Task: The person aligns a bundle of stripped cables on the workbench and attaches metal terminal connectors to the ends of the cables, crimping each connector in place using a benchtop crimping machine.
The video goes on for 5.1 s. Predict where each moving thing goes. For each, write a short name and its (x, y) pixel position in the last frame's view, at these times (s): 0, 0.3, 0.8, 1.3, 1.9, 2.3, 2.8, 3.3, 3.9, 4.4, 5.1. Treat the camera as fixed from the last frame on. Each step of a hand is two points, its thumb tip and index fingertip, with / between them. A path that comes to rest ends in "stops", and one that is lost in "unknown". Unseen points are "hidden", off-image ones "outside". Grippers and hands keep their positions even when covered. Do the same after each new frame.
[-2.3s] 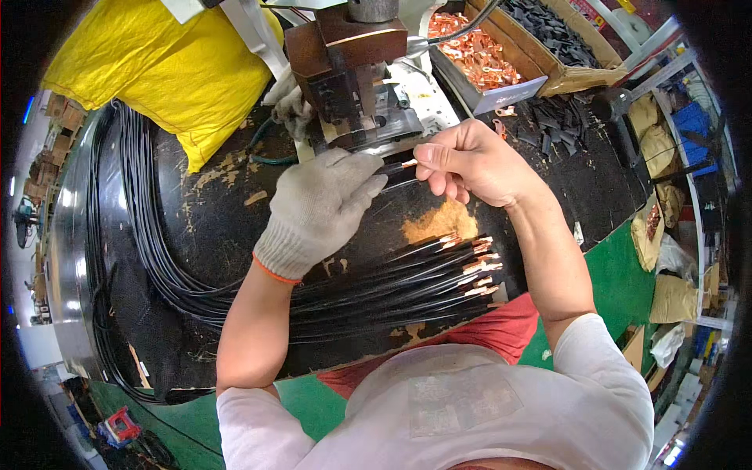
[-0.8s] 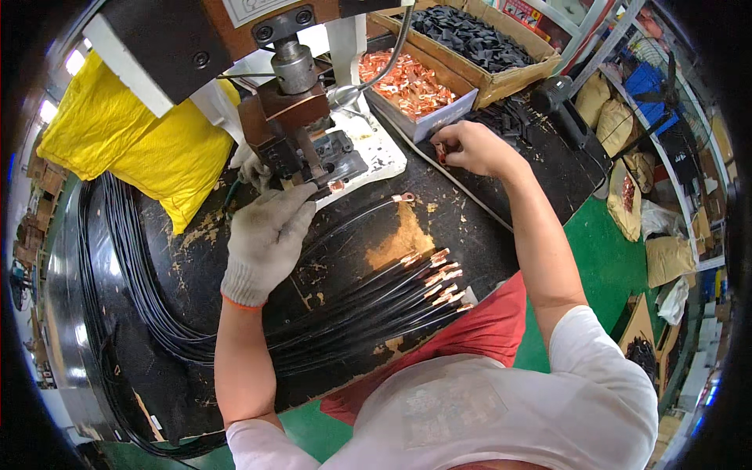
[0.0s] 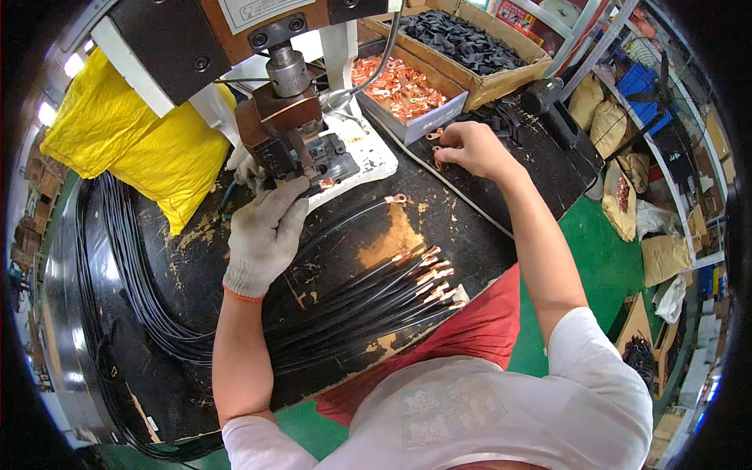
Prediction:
black cable: (313, 189) (312, 191) (306, 183) (300, 177) (294, 173) (291, 168) (292, 170) (347, 232) (348, 236) stops
copper ring terminal: (438, 162) (438, 162) (339, 166) (324, 168) (324, 149) (322, 147) (322, 153) (383, 224) (386, 225) stops
black cable: hidden hidden hidden hidden hidden hidden hidden hidden (368, 279) (361, 202) (347, 204)
left hand: (300, 204)/(301, 183) (301, 203)/(301, 184) (296, 197)/(296, 180) (290, 193)/(288, 177) (281, 186)/(280, 178) (287, 181)/(275, 179) (285, 183)/(280, 183) (331, 241)/(316, 219) (340, 303)/(335, 289) (351, 220)/(350, 201) (326, 218)/(323, 202)
right hand: (443, 151)/(448, 142) (456, 147)/(446, 132) (342, 153)/(345, 151) (330, 153)/(328, 158) (333, 136)/(330, 142) (329, 136)/(325, 144) (325, 143)/(322, 148) (374, 214)/(377, 206) (395, 276)/(390, 258) (364, 205)/(374, 212) (369, 189)/(369, 208)

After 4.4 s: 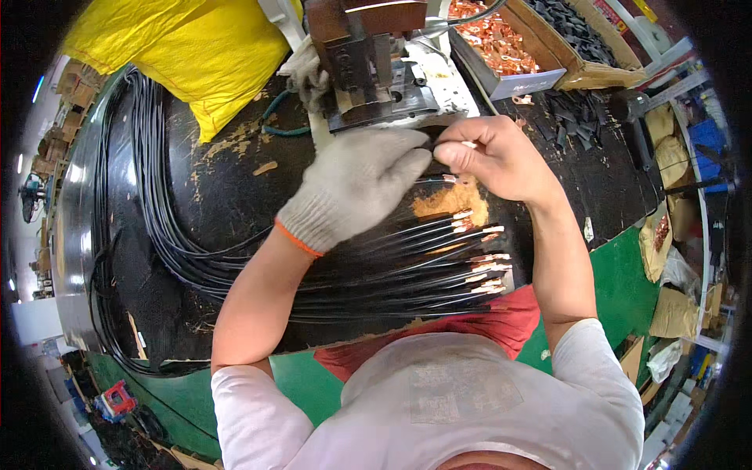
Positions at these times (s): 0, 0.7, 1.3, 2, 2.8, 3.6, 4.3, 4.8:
black cable: (432, 145) (416, 143) (404, 135) (380, 113) (369, 102) (354, 84) (357, 82) (407, 149)
copper ring terminal: hidden hidden (519, 122) (464, 108) (400, 98) (392, 76) (397, 74) (448, 145)
left hand: (418, 161)/(420, 140) (387, 152)/(388, 133) (385, 144)/(385, 123) (359, 126)/(364, 106) (345, 120)/(346, 101) (341, 102)/(336, 88) (341, 101)/(338, 88) (407, 234)/(399, 222)
right hand: (437, 149)/(443, 161) (444, 133)/(438, 155) (447, 109)/(422, 137) (513, 120)/(526, 129) (410, 90)/(405, 96) (402, 63)/(400, 77) (405, 61)/(404, 78) (439, 233)/(427, 217)

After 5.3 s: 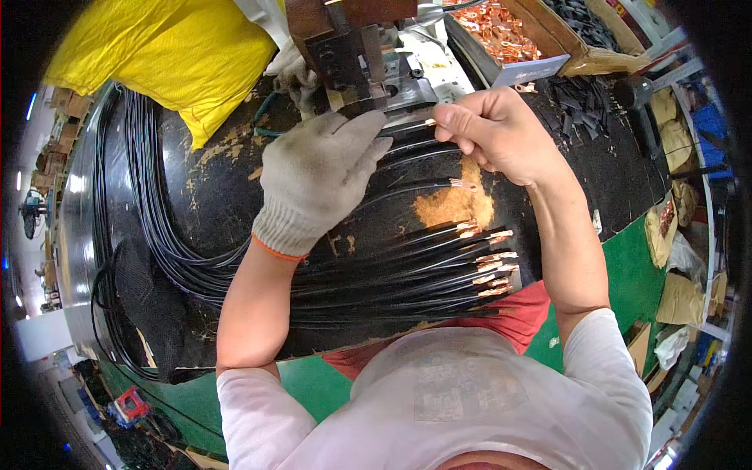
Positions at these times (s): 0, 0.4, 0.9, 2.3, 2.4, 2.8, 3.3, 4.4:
black cable: (405, 126) (411, 138) (398, 122) (362, 102) (361, 99) (354, 93) (355, 90) (345, 83)
copper ring terminal: (525, 87) (525, 87) (525, 87) (423, 98) (403, 93) (384, 89) (381, 88) (383, 74)
left hand: (381, 143)/(376, 120) (384, 150)/(382, 129) (371, 141)/(366, 118) (334, 120)/(338, 96) (331, 116)/(333, 93) (330, 112)/(329, 91) (333, 110)/(332, 93) (326, 101)/(323, 83)
right hand: (436, 112)/(438, 139) (434, 134)/(439, 146) (444, 89)/(414, 127) (428, 80)/(422, 80) (417, 81)/(412, 85) (408, 78)/(399, 84) (403, 73)/(394, 80) (390, 59)/(390, 73)

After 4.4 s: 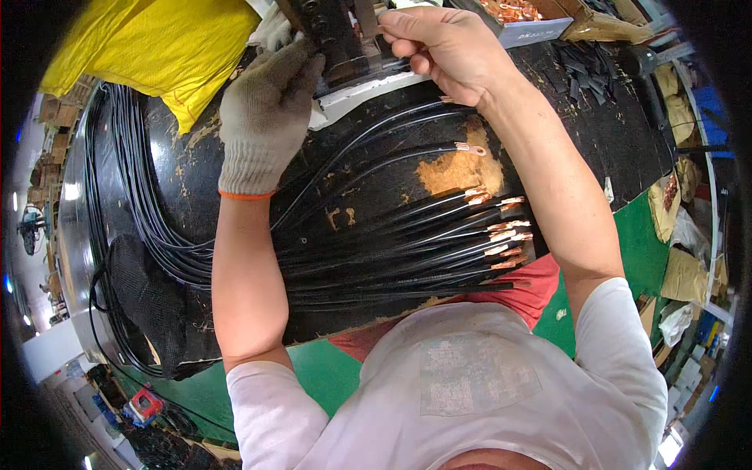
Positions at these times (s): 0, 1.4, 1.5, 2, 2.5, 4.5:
black cable: (336, 45) (414, 122) (414, 122) hidden hidden hidden
left hand: (316, 64)/(313, 46) (386, 119)/(383, 102) (384, 118)/(380, 99) (389, 119)/(385, 101) (374, 107)/(377, 83) (431, 105)/(418, 107)
right hand: (384, 17)/(385, 31) (437, 87)/(445, 116) (434, 83)/(441, 114) (434, 97)/(440, 111) (440, 57)/(423, 95) outside

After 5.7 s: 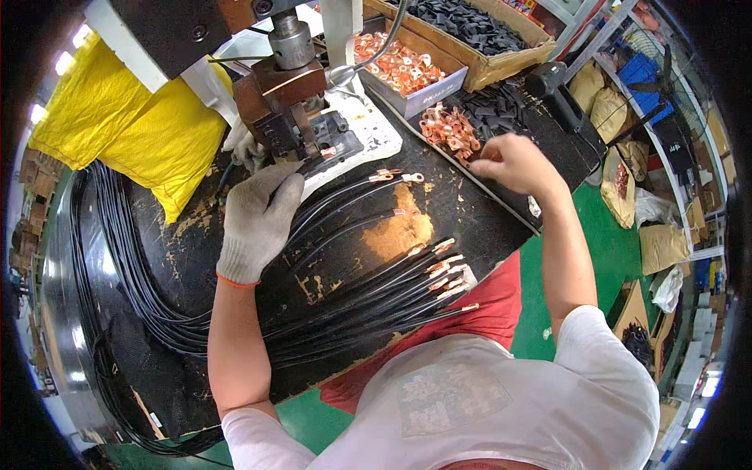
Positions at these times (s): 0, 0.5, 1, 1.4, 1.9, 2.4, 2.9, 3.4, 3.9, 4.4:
black cable: (311, 162) hidden hidden hidden hidden (386, 219) (347, 190) (341, 183) (325, 180) (315, 174)
benchtop crimping machine: (284, 96) (284, 96) (278, 121) (289, 132) (298, 109) stops
copper ring terminal: hidden hidden hidden hidden hidden hidden hidden hidden (472, 131) (344, 154)
left hand: (295, 181)/(296, 172) (272, 200)/(271, 192) (225, 114)/(218, 104) (240, 121)/(233, 123) (240, 217)/(228, 196) (374, 255)/(363, 248) (336, 211)/(332, 196) (328, 205)/(326, 186) (311, 194)/(310, 185) (302, 191)/(301, 172)
right hand: (477, 165)/(487, 157) (420, 57)/(421, 51) (328, 50)/(317, 34) (344, 55)/(329, 37) (556, 320)/(539, 314) (442, 295)/(441, 297) (468, 344)/(464, 345) (466, 139)/(469, 133) (478, 139)/(471, 134) (354, 144)/(355, 152)

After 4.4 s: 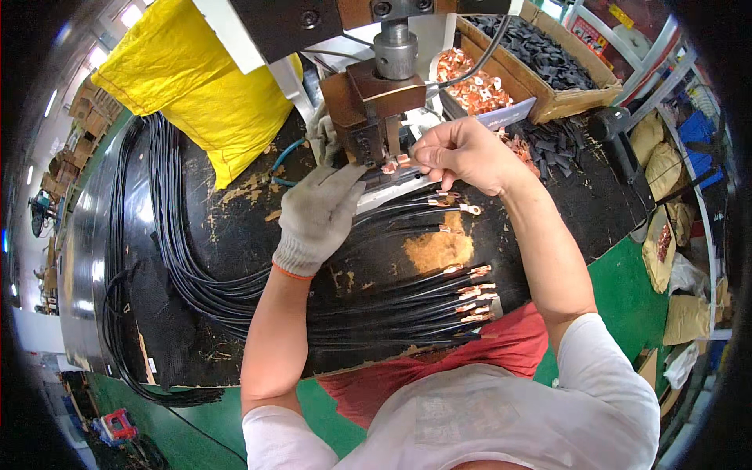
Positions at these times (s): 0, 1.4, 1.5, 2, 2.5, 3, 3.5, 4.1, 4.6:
black cable: (372, 173) (369, 152) (369, 153) (369, 153) hidden hidden hidden hidden hidden
copper ring terminal: (404, 160) (398, 139) (397, 138) (396, 140) hidden hidden hidden hidden hidden
left hand: (357, 187)/(359, 168) (357, 166)/(351, 162) (356, 166)/(350, 162) (355, 166)/(352, 160) (394, 270)/(392, 247) (372, 215)/(374, 202) (392, 201)/(390, 183) stops
right hand: (415, 152)/(415, 160) (403, 129)/(397, 136) (402, 129)/(396, 136) (401, 130)/(395, 135) (436, 234)/(441, 223) (424, 195)/(438, 203) (424, 178)/(432, 198) (436, 152)/(421, 182) (399, 185)/(423, 202)

